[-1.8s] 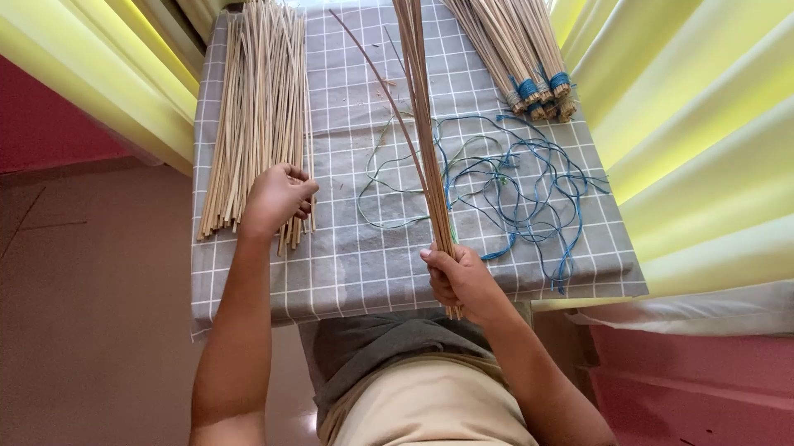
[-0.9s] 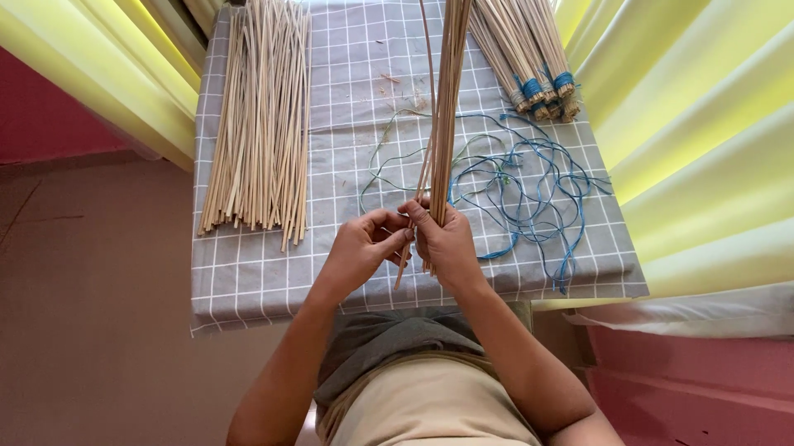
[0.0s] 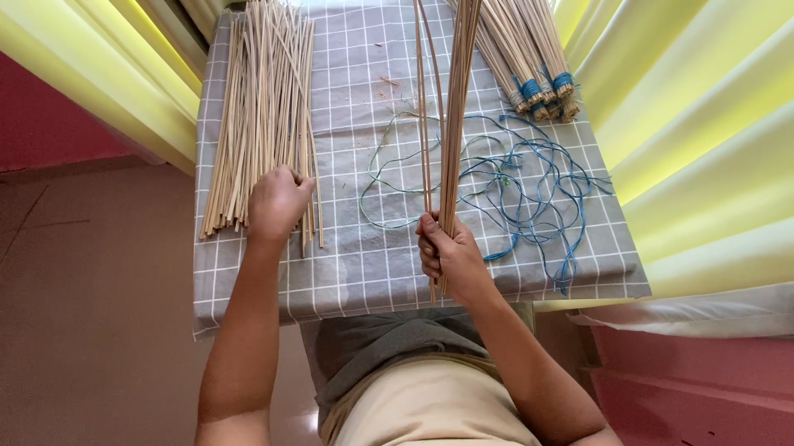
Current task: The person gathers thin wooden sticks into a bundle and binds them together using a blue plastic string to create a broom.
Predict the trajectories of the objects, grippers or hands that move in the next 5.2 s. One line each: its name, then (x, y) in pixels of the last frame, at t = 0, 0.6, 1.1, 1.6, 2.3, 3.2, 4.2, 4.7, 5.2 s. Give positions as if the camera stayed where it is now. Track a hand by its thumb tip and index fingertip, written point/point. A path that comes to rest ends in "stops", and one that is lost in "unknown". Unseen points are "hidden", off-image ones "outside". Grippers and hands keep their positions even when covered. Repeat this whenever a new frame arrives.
bundle of thin wooden sticks: (453, 142) (441, 140) (439, 140) (451, 144) (444, 139) (452, 142) (455, 145) (471, 149) (435, 144)
few thin wooden sticks: (301, 134) (394, 140) (416, 144) hidden hidden hidden hidden hidden hidden
thin wooden stick: hidden (319, 131) (319, 131) (324, 132) (425, 181) hidden hidden hidden hidden
thin wooden stick: hidden hidden hidden hidden (313, 137) (383, 154) hidden hidden hidden
few thin wooden sticks: hidden hidden hidden hidden hidden hidden (312, 140) (335, 154) (410, 162)
left hand: (309, 188)/(304, 198) (387, 213)/(389, 210) (398, 233)/(396, 226) (323, 193)/(310, 200) (406, 231)/(405, 234) (374, 212)/(373, 218) (308, 194)/(294, 202) (339, 197)/(341, 198) (395, 229)/(398, 226)
right hand: (425, 212)/(420, 231) (413, 197)/(398, 204) (411, 203)/(405, 214) (421, 205)/(413, 219) (418, 204)/(407, 214) (428, 199)/(409, 203) (420, 207)/(414, 222) (432, 204)/(423, 217) (406, 206)/(396, 209)

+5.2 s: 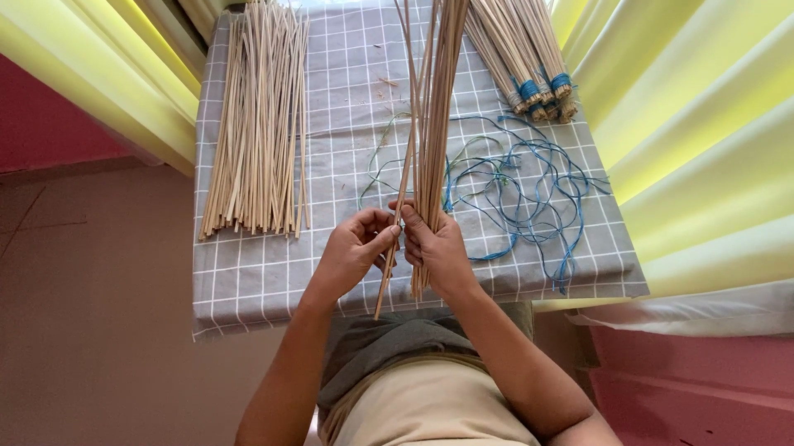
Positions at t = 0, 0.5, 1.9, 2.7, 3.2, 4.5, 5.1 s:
bundle of thin wooden sticks: (433, 142) (430, 142) (437, 146) (447, 148) (448, 147) (438, 143) (448, 149)
left hand: (394, 228)/(397, 225) (384, 214)/(391, 223) (390, 228)/(392, 226) (301, 168)/(284, 170) (291, 170)/(285, 178) (402, 212)/(401, 216) (303, 176)/(284, 180)
right hand: (405, 205)/(394, 207) (411, 211)/(406, 211) (411, 198)/(399, 203) (417, 210)/(410, 222) (416, 209)/(410, 222) (407, 195)/(401, 200) (418, 208)/(411, 216)

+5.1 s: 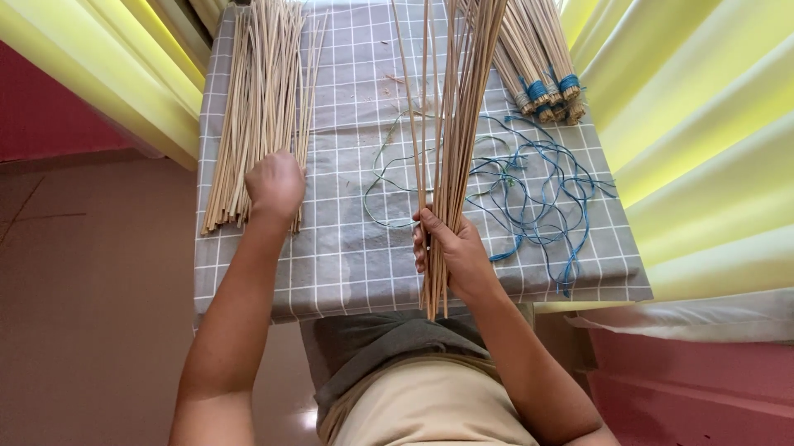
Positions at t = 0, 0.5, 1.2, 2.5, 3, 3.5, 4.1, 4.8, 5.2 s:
bundle of thin wooden sticks: (455, 151) (466, 151) (431, 147) (441, 146) (451, 147) (461, 151) (452, 148) (449, 142) (446, 142)
thin wooden stick: hidden hidden hidden hidden hidden hidden (327, 131) (415, 182) (426, 185)
left hand: (306, 175)/(287, 178) (315, 178)/(316, 183) (398, 234)/(397, 250) (405, 229)/(405, 232) (297, 170)/(286, 175) (324, 166)/(318, 177) (342, 186)/(331, 192) (405, 215)/(398, 220) (324, 154)/(317, 156)
right hand: (424, 210)/(416, 218) (431, 206)/(420, 212) (408, 212)/(397, 218) (416, 208)/(404, 209) (422, 209)/(411, 215) (424, 205)/(412, 208) (422, 207)/(416, 212) (423, 187)/(408, 190) (420, 194)/(412, 204)

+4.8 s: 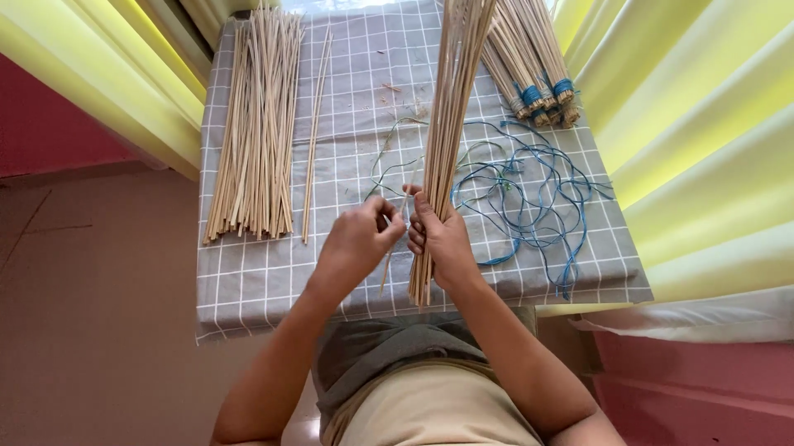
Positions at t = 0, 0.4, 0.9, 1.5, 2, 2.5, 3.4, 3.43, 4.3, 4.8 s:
pile of loose wooden sticks: (261, 130) (261, 130) (261, 130) (265, 125) (271, 125) (280, 125) (292, 122) (295, 122) (290, 126) (295, 128)
left hand: (401, 219)/(395, 224) (321, 160)/(315, 162) (270, 127)/(263, 125) (243, 131)/(226, 141) (240, 113)/(222, 133) (252, 112)/(234, 133) (269, 95)/(250, 133) (271, 95)/(251, 134) (248, 140)/(240, 118) (257, 145)/(249, 128)
right hand: (419, 191)/(404, 195) (416, 198)/(408, 208) (415, 204)/(410, 215) stops

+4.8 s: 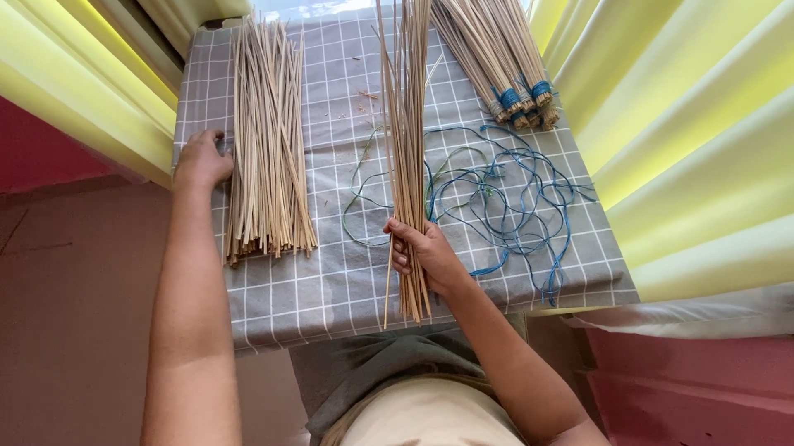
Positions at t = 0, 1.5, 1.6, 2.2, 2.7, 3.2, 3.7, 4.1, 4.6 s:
bundle of thin wooden sticks: (408, 155) (406, 153) (407, 152) (350, 140) (334, 80) (347, 107) (337, 108) (348, 99) (347, 99)
left hand: (233, 160)/(224, 142) (299, 129)/(235, 109) (301, 123)/(236, 107) (377, 132)/(392, 152) (386, 68)/(360, 108) (393, 121)/(383, 141) (394, 146)/(379, 152) (394, 129)/(385, 147) (392, 133)/(383, 159)
right hand: (391, 220)/(393, 231) (390, 216)/(393, 228) (388, 216)/(392, 227) (358, 248)/(369, 265) (356, 195)/(364, 187) (367, 211)/(365, 206) (369, 216)/(373, 206) (364, 217)/(369, 209) (353, 218)/(370, 217)

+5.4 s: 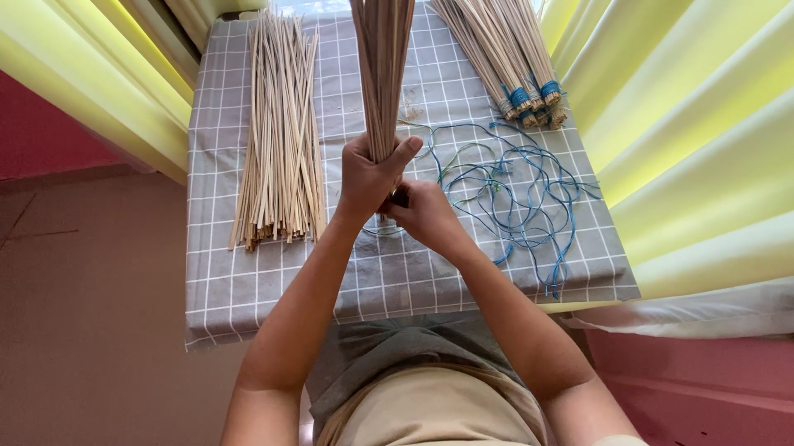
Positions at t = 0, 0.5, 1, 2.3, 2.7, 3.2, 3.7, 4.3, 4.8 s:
bundle of thin wooden sticks: (381, 97) (376, 100) (374, 98) (304, 92) (326, 96) (225, 165) (242, 232) (244, 263) (211, 301)
left hand: (416, 133)/(403, 155) (411, 140)/(399, 165) (410, 144)/(399, 171) (381, 134)/(377, 169) (373, 131)/(387, 157) (413, 217)/(424, 212) (378, 229)/(374, 236) (391, 252)/(389, 255) (367, 285)/(364, 287)
right hand: (379, 206)/(385, 207) (384, 213)/(389, 207) (384, 211)/(388, 206) (385, 218)/(393, 221) (387, 213)/(398, 233) (401, 263)/(425, 271) (411, 249)/(414, 213) (402, 196)/(386, 182) (496, 138)/(487, 144)

